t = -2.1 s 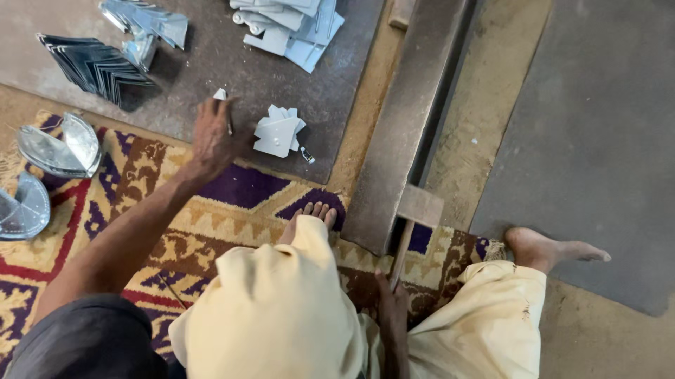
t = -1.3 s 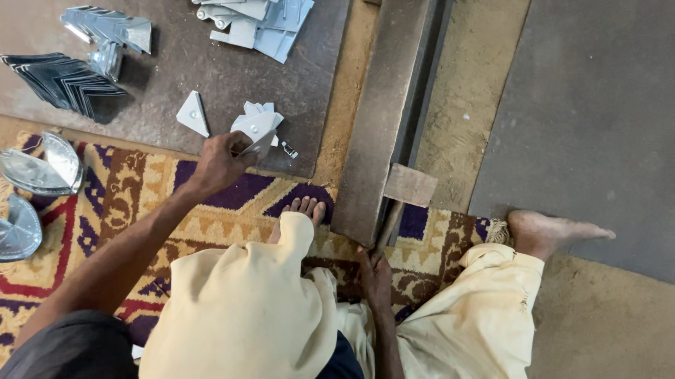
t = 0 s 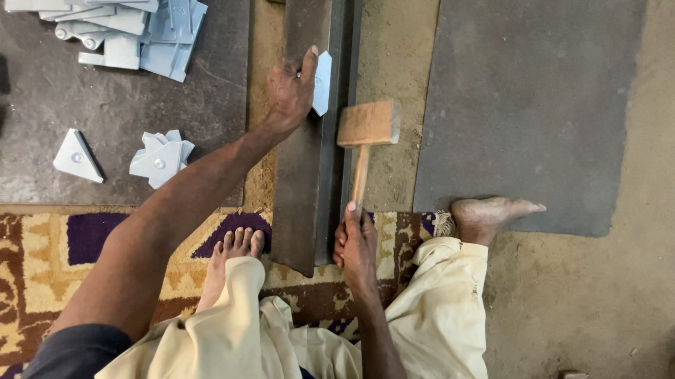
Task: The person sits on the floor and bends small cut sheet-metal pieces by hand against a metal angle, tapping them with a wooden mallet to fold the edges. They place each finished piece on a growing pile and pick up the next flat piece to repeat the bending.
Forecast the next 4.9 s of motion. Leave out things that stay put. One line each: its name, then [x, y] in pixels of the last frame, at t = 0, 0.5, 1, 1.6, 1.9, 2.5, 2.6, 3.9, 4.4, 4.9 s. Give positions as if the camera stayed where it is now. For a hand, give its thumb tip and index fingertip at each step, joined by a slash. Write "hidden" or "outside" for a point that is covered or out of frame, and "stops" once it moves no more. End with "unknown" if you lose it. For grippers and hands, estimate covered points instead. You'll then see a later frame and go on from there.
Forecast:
wooden mallet: [367, 135] [500, 62] [513, 111] [526, 98] [401, 75] [533, 163] [374, 114] [372, 138] [378, 151] [384, 163]
triangular sheet-metal piece: [320, 83] [322, 82] [320, 84] [320, 86] [318, 84] [320, 82] [319, 81] [322, 80] [207, 115] [38, 131]
left hand: [314, 50]/[310, 84] [313, 54]/[310, 78] [317, 63]/[309, 57] [316, 55]/[304, 76] [315, 54]/[311, 64] [315, 55]/[306, 84] [313, 58]/[310, 84] [301, 69]/[290, 64] [205, 126]/[202, 112] [26, 131]/[36, 124]
right hand: [352, 205]/[343, 225] [415, 165]/[388, 171] [426, 200]/[393, 207] [441, 183]/[409, 195] [387, 148]/[372, 174] [432, 208]/[398, 214] [361, 185]/[351, 213] [362, 204]/[346, 224] unknown

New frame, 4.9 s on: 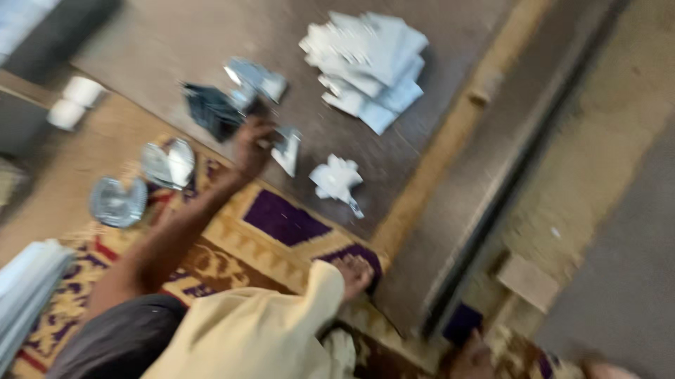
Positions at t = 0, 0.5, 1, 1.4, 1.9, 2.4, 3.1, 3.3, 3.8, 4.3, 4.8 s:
wooden mallet: [525, 281] [526, 296] [528, 300] [529, 299] [528, 301] [529, 302] [528, 301] stops
triangular sheet-metal piece: [278, 137] [288, 155] stops
triangular sheet-metal piece: hidden hidden hidden [340, 184] [391, 158] [402, 175] [395, 168] [408, 163] [440, 264] [426, 264] [430, 263]
left hand: [272, 134]/[280, 132] [275, 158]/[284, 148] [339, 203]/[339, 173] [338, 202]/[334, 180] [388, 189]/[392, 183] [411, 182]/[391, 152] [398, 169]/[394, 158] [405, 158]/[410, 156] [432, 244]/[435, 237] [385, 182]/[386, 154] [389, 175]/[387, 142]

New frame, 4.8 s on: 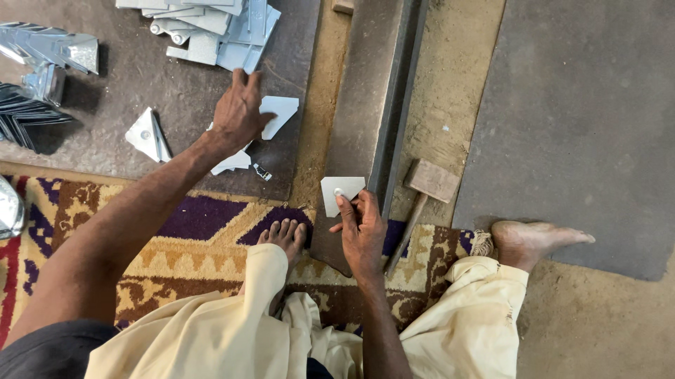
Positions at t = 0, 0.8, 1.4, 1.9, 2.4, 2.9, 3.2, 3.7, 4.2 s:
wooden mallet: [430, 188] [430, 188] [430, 188] [430, 188] [430, 188] [430, 187] [426, 188] [433, 181] [564, 82]
triangular sheet-metal piece: [276, 114] [293, 119] [351, 171] [355, 172] [361, 166] [366, 93] [377, 94] stops
left hand: [276, 119]/[260, 83] [283, 113]/[281, 109] [331, 175]/[338, 153] [330, 184]/[330, 162] [349, 143]/[335, 166] [359, 64]/[353, 91] [369, 63]/[356, 95] [375, 62]/[366, 78] [375, 62]/[364, 89]
right hand: [340, 199]/[345, 191] [345, 195]/[348, 187] [336, 197]/[360, 169] [344, 201]/[365, 173] [342, 198]/[362, 172] [399, 217]/[412, 216] [388, 240]/[408, 243] [417, 228]/[404, 243] [487, 200]/[449, 203]

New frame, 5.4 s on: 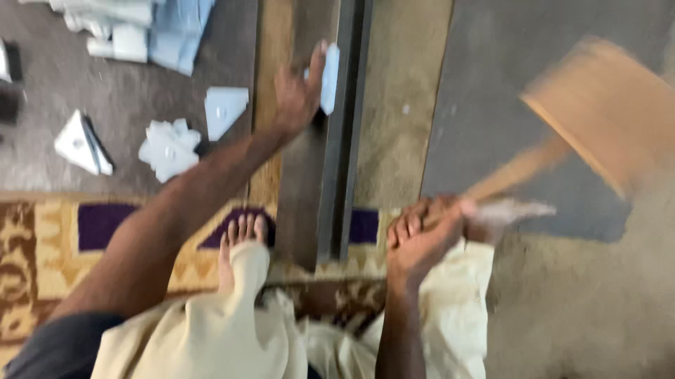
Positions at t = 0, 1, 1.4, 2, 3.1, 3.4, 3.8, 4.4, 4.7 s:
wooden mallet: [591, 124] [387, 114] [426, 109] [365, 123] [536, 143] [504, 125] [503, 164] [396, 176] [395, 175]
triangular sheet-metal piece: [329, 79] [328, 78] [327, 78] [324, 83] [331, 83] [332, 82] [331, 82] [252, 124] [84, 138]
left hand: [319, 57]/[314, 65] [316, 72]/[323, 41] [325, 60]/[315, 73] [313, 43]/[309, 80] [312, 43]/[308, 70] [313, 41]/[315, 71] [313, 42]/[313, 72] [246, 137]/[242, 120] [77, 159]/[84, 135]
right hand: [441, 203]/[409, 217] [386, 187]/[368, 205] [395, 177]/[375, 192] [355, 194]/[345, 203] [443, 168]/[410, 173] [428, 176]/[407, 174] [422, 193]/[397, 201] [373, 224]/[371, 247] [373, 227]/[369, 246]

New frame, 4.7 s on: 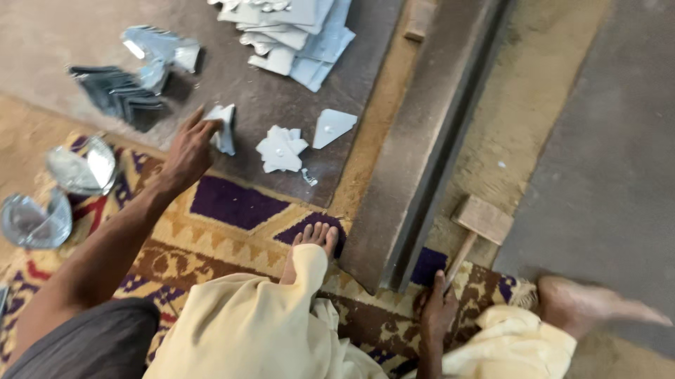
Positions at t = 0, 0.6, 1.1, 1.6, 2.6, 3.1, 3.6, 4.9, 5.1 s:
wooden mallet: [481, 226] [484, 228] [484, 228] [484, 229] outside outside outside [640, 242] [581, 196]
triangular sheet-metal piece: [332, 127] [341, 126] [397, 120] [432, 127] [441, 126] stops
left hand: [210, 140]/[222, 123] [334, 142]/[334, 106] [394, 120]/[392, 107] [435, 98]/[419, 122] [444, 96]/[431, 120] [441, 99]/[427, 114] [441, 97]/[435, 100] [440, 101]/[426, 115] [446, 100]/[424, 127]
right hand: [443, 273]/[433, 292] [445, 275]/[437, 294] [443, 274]/[435, 292] [443, 275]/[435, 293] [574, 276]/[523, 257] [556, 281]/[509, 273] [537, 285]/[493, 276] [524, 278]/[484, 270] [508, 246]/[474, 250]

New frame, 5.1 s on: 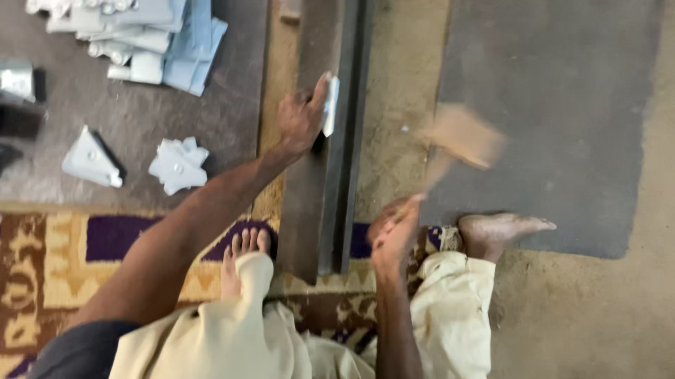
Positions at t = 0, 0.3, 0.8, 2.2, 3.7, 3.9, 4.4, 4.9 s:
wooden mallet: [459, 142] [377, 105] [562, 152] [383, 131] [397, 197] stops
triangular sheet-metal piece: [330, 105] [329, 106] [328, 107] [331, 108] [95, 150] [89, 153] stops
triangular sheet-metal piece: hidden hidden hidden [179, 167] [179, 167] [179, 167] [178, 164] [193, 148]
left hand: [329, 80]/[320, 110] [323, 87]/[316, 85] [316, 69]/[311, 93] [317, 69]/[313, 93] [119, 164]/[99, 139] [190, 173]/[148, 134] [192, 182]/[164, 145] [193, 152]/[183, 140]
right hand: [416, 201]/[391, 213] [364, 182]/[355, 206] [470, 232]/[441, 232] [378, 199]/[361, 217] [372, 250]/[371, 269] stops

